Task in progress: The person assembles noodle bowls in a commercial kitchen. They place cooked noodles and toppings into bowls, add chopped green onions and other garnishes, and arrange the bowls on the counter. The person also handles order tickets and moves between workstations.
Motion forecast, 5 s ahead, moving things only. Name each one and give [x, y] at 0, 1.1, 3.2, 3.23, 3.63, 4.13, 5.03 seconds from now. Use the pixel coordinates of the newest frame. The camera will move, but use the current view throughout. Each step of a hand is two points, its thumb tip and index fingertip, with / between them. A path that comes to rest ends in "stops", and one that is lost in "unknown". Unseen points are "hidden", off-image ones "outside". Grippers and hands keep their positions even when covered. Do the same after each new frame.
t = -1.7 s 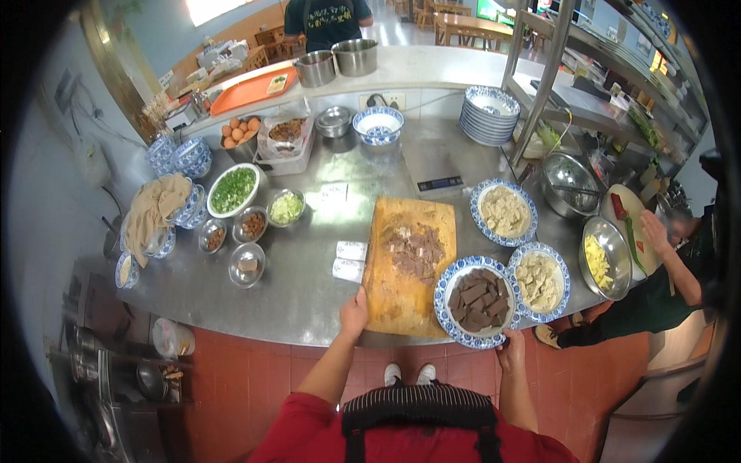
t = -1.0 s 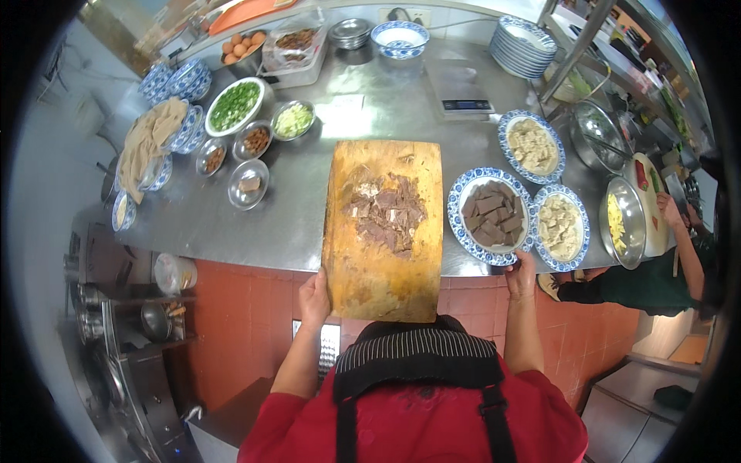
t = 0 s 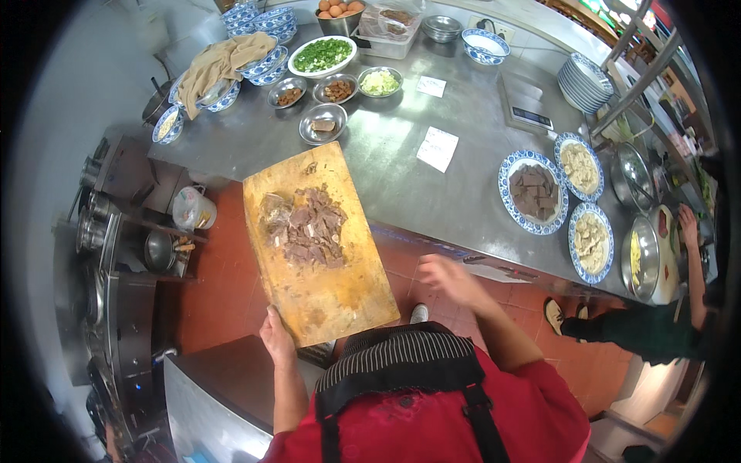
wooden cutting board with sliced meat: [317, 243] [291, 223] [262, 253] [262, 254] [262, 262] [258, 269] [244, 276]
long creased white order ticket: [437, 149] [437, 149] [384, 134] [383, 134] [364, 137] [342, 148] [269, 141]
left hand: [269, 308]/[288, 311] [256, 277]/[265, 270] [244, 319]/[247, 308] [244, 320]/[248, 309] [248, 329]/[250, 317] [248, 336]/[250, 326] [235, 337]/[236, 326]
right hand: [435, 263]/[426, 262] [334, 214]/[332, 215] [400, 134]/[398, 138] [399, 134]/[397, 138] [383, 136]/[380, 140] [361, 144]/[360, 147] [299, 145]/[304, 145]

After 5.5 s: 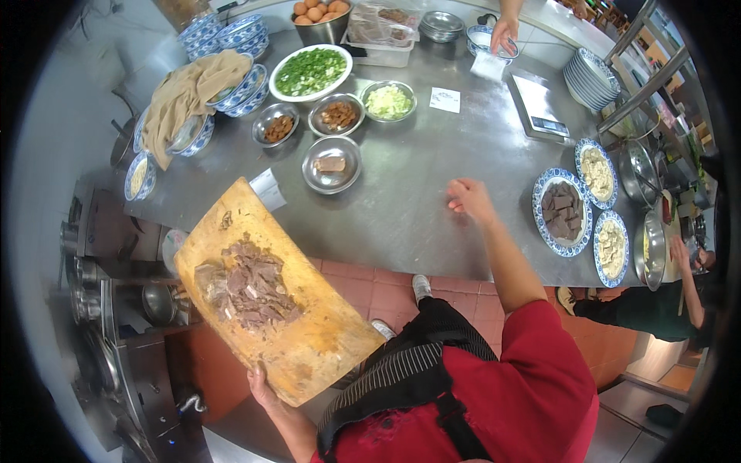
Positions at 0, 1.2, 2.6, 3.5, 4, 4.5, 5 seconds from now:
wooden cutting board with sliced meat: [269, 293] [273, 259] [324, 249] [376, 248] [340, 287] [433, 228] [477, 196]
small white order ticket: [489, 66] [450, 114] [436, 127] stops
left hand: [259, 369]/[256, 348] [265, 356]/[258, 334] [320, 334]/[314, 324] [355, 283]/[364, 270] [296, 359]/[309, 341] [338, 368]/[341, 367] [330, 322]/[329, 319]
right hand: [451, 182]/[448, 184] [458, 121]/[458, 128] [469, 155]/[468, 162] [403, 263]/[392, 254] [414, 290]/[403, 292] [488, 265]/[473, 270] [517, 237]/[503, 243]

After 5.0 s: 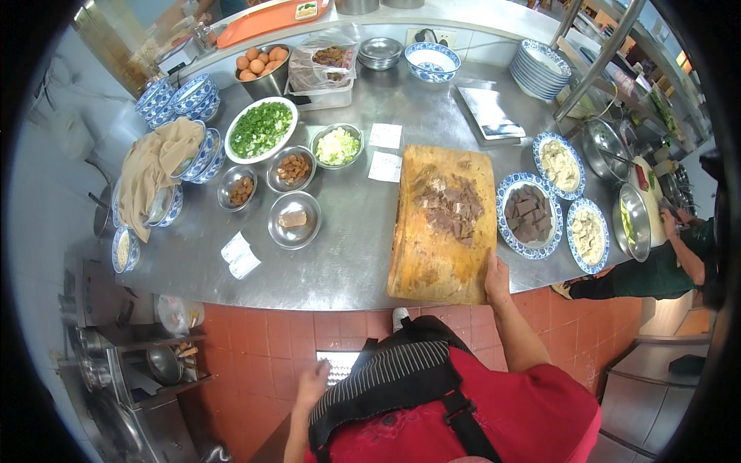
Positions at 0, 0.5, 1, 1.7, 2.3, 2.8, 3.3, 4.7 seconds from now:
wooden cutting board with sliced meat: [445, 221] [446, 213] [439, 191] [473, 101] [429, 61] [429, 52] [434, 63] [434, 63]
left hand: [328, 366]/[327, 362] [376, 209]/[368, 192] [393, 196]/[390, 178] [386, 188]/[379, 169] [373, 197]/[366, 180] [384, 202]/[380, 187] [380, 200]/[378, 183] [270, 343]/[261, 334]
right hand: [492, 252]/[480, 258] [494, 254]/[481, 261] [485, 257]/[471, 260] [506, 146]/[493, 151] [435, 93]/[429, 104] [418, 79]/[413, 86] [435, 88]/[426, 97] [418, 312]/[412, 305]

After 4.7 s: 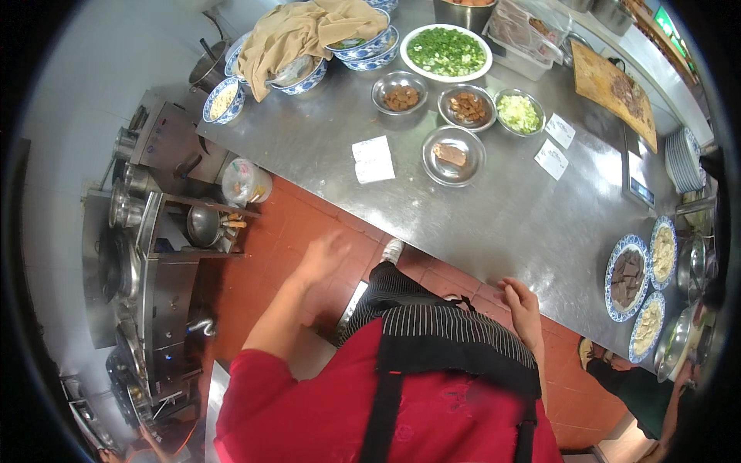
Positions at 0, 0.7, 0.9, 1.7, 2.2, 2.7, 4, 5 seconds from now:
long creased white order ticket: [373, 160] [378, 158] [368, 160] [279, 160] [230, 163] [218, 159] [215, 160] [218, 145]
left hand: [348, 248]/[341, 235] [372, 155]/[375, 155] [357, 158]/[365, 155] [279, 181]/[281, 167] [236, 173]/[238, 171] [223, 173]/[226, 172] [215, 167]/[218, 164] [213, 152]/[216, 147]
right hand: [505, 291]/[500, 282] [395, 160]/[409, 155] [383, 156]/[391, 151] [294, 151]/[303, 131] [246, 155]/[253, 132] [230, 153]/[231, 133] [286, 95]/[281, 84] outside

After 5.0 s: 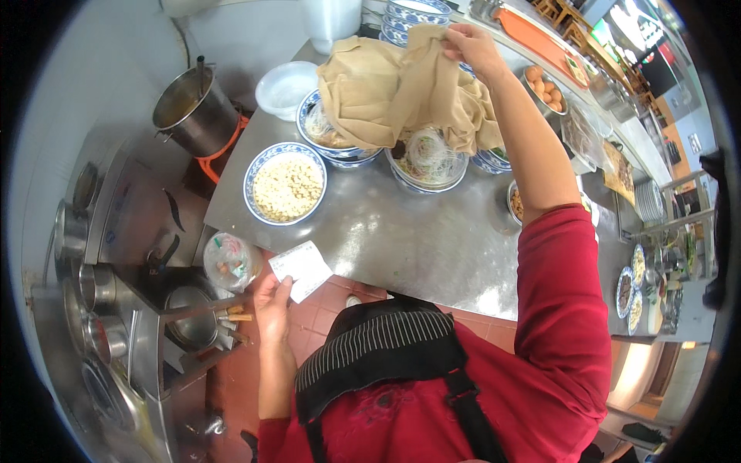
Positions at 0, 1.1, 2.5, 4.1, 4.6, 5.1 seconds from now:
long creased white order ticket: [301, 271] [334, 262] [400, 297] [425, 293] [443, 267] [443, 269]
beige cloth: [408, 93] [431, 105] stops
blue-and-white bowl of noodles and greens: [496, 150] [514, 138] [501, 249] [514, 243] stops
left hand: [287, 279]/[289, 270] [318, 271]/[320, 262] [388, 309]/[388, 301] [417, 303]/[415, 293] [434, 277]/[433, 268] [436, 278]/[433, 269]
right hand: [450, 30]/[448, 32] [536, 152]/[530, 149] [473, 261]/[471, 244] [484, 215]/[483, 213] [574, 210]/[573, 207] [565, 188]/[563, 186]

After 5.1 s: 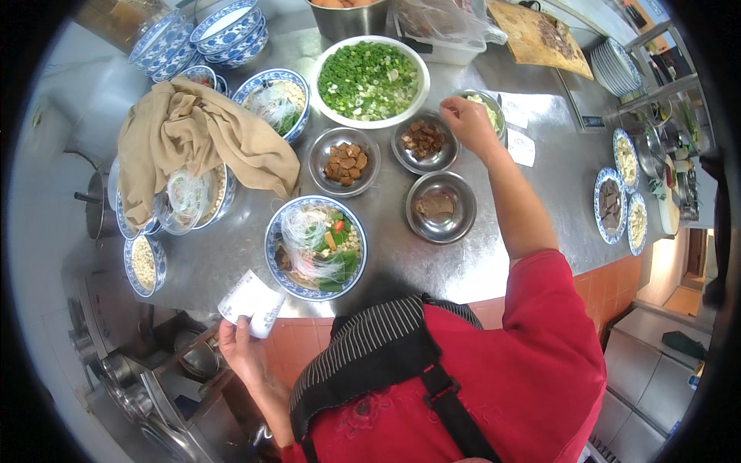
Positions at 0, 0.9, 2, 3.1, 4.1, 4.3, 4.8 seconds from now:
long creased white order ticket: [251, 304] [251, 304] [271, 300] [271, 324] [272, 324] [268, 316] [274, 316]
handful of brown meat pieces: hidden hidden hidden [356, 161] [345, 174] stops
left hand: [240, 320]/[238, 310] [243, 318]/[240, 309] [266, 310]/[264, 305] [263, 339]/[259, 330] [263, 338]/[259, 329] [260, 334]/[257, 325] [263, 326]/[263, 318]
right hand: [445, 109]/[444, 106] [488, 9]/[488, 9] [468, 41]/[469, 46] [370, 164]/[360, 150] [350, 163]/[348, 156] [408, 73]/[409, 66] [487, 6]/[488, 4]

